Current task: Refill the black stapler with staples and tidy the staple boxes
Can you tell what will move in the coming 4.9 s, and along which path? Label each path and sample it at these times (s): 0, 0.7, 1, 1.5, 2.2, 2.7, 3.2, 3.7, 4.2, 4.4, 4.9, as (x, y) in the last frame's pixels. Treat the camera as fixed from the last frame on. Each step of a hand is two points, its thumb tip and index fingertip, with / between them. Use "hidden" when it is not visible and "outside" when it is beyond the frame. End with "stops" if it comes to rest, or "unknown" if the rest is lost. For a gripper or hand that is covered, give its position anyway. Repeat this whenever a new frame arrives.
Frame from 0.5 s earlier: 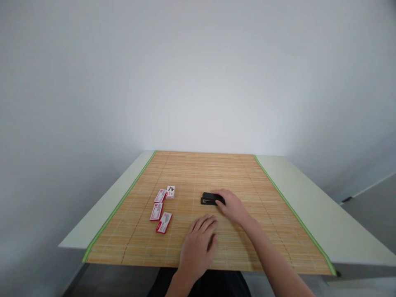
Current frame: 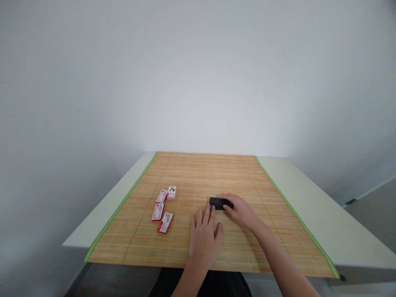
red and white staple box: (165, 223) (165, 223) (165, 223) (165, 223) (200, 229) (218, 231) (219, 232) (218, 230) (221, 229) (224, 229) (219, 229)
left hand: (221, 225)/(217, 207) (213, 220)/(216, 204) (212, 221)/(215, 204) (206, 219)/(209, 205) (197, 236)/(198, 225) (216, 241)/(216, 227) (215, 240)/(214, 228) (216, 241)/(214, 225) (207, 238)/(206, 225) stops
right hand: (227, 207)/(220, 198) (246, 196)/(243, 191) (254, 206)/(249, 200) (252, 205)/(250, 194) (252, 203)/(250, 194) (252, 200)/(253, 193) (232, 228)/(229, 237) (231, 228)/(229, 233) (233, 236)/(228, 226) (237, 236)/(232, 226) (222, 229)/(220, 227)

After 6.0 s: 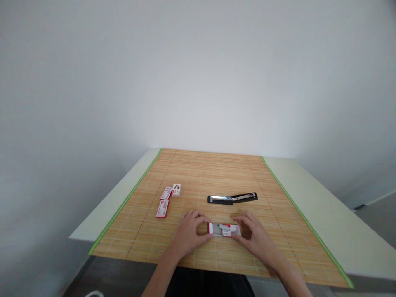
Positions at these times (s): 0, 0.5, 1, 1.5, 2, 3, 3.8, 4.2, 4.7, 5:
black stapler: (230, 200) (230, 200) (230, 200) (230, 200) (235, 213) (235, 217) (236, 218) (227, 215) (223, 215) (229, 214)
strip of silver staples: (224, 227) (224, 227) (216, 227) (217, 229) (220, 220) (219, 215) (219, 215) (219, 215) hidden hidden
left hand: (213, 238)/(212, 225) (219, 241)/(218, 226) (219, 239)/(217, 226) (214, 210)/(209, 192) (216, 218)/(216, 210) (217, 225)/(217, 214) (217, 224)/(217, 213) (217, 224)/(217, 213) (214, 219)/(216, 209) (216, 231)/(222, 219)
right hand: (236, 232)/(234, 223) (227, 238)/(224, 227) (217, 232)/(217, 227) (220, 231)/(220, 229) (224, 223)/(223, 220) (229, 219)/(227, 219) (264, 222)/(256, 208) (233, 212)/(235, 208) (222, 215)/(218, 212) (228, 209)/(226, 199)

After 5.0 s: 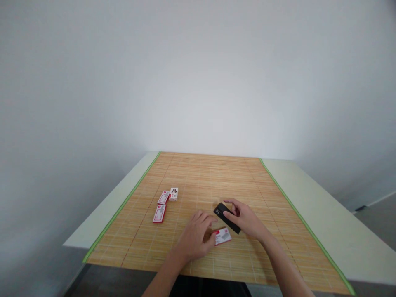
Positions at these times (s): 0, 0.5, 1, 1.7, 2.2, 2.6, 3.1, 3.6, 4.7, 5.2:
black stapler: (227, 218) (233, 221) (228, 227) stops
red and white staple box: (222, 236) (210, 226) (218, 233) (222, 238) (223, 248) stops
red and white staple box: (160, 214) (160, 214) (160, 214) (160, 214) (160, 214) (161, 219) (205, 227) (219, 234) (220, 243) (220, 243)
red and white staple box: (164, 197) (164, 197) (164, 197) (164, 197) (164, 197) (164, 197) (164, 197) (164, 197) (167, 199) (217, 231)
left hand: (214, 236)/(220, 223) (215, 235)/(215, 217) (220, 248)/(219, 225) (223, 250)/(222, 225) (194, 224)/(193, 211) (163, 226)/(165, 208) (207, 238)/(210, 215) (222, 248)/(222, 222) (170, 205)/(167, 190) (220, 246)/(223, 222)
right hand: (226, 213)/(224, 203) (232, 211)/(230, 203) (228, 217)/(225, 207) (226, 217)/(225, 205) (252, 217)/(250, 207) (247, 219)/(245, 208) (242, 221)/(237, 213) (233, 231)/(230, 214) (238, 225)/(235, 211) (232, 231)/(229, 223)

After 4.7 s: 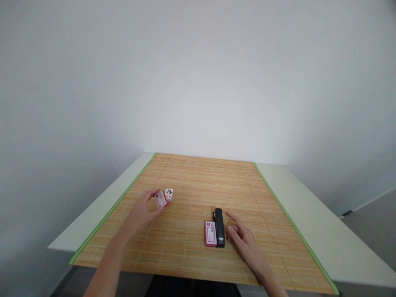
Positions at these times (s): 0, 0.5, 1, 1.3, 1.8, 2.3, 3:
red and white staple box: (161, 200) (210, 232) stops
small white box with a picture: (169, 195) (169, 195) (169, 195) (174, 199) (209, 214) stops
left hand: (164, 206)/(162, 191) (212, 247)/(216, 223) (185, 206)/(185, 195) (176, 193)/(175, 192) (209, 210)/(207, 208) (207, 221)/(206, 212) (209, 227)/(208, 218)
right hand: (230, 227)/(228, 213) (225, 232)/(222, 224) (225, 231)/(223, 228) (226, 231)/(222, 227) (226, 237)/(224, 224) (215, 252)/(222, 226) (217, 248)/(219, 226)

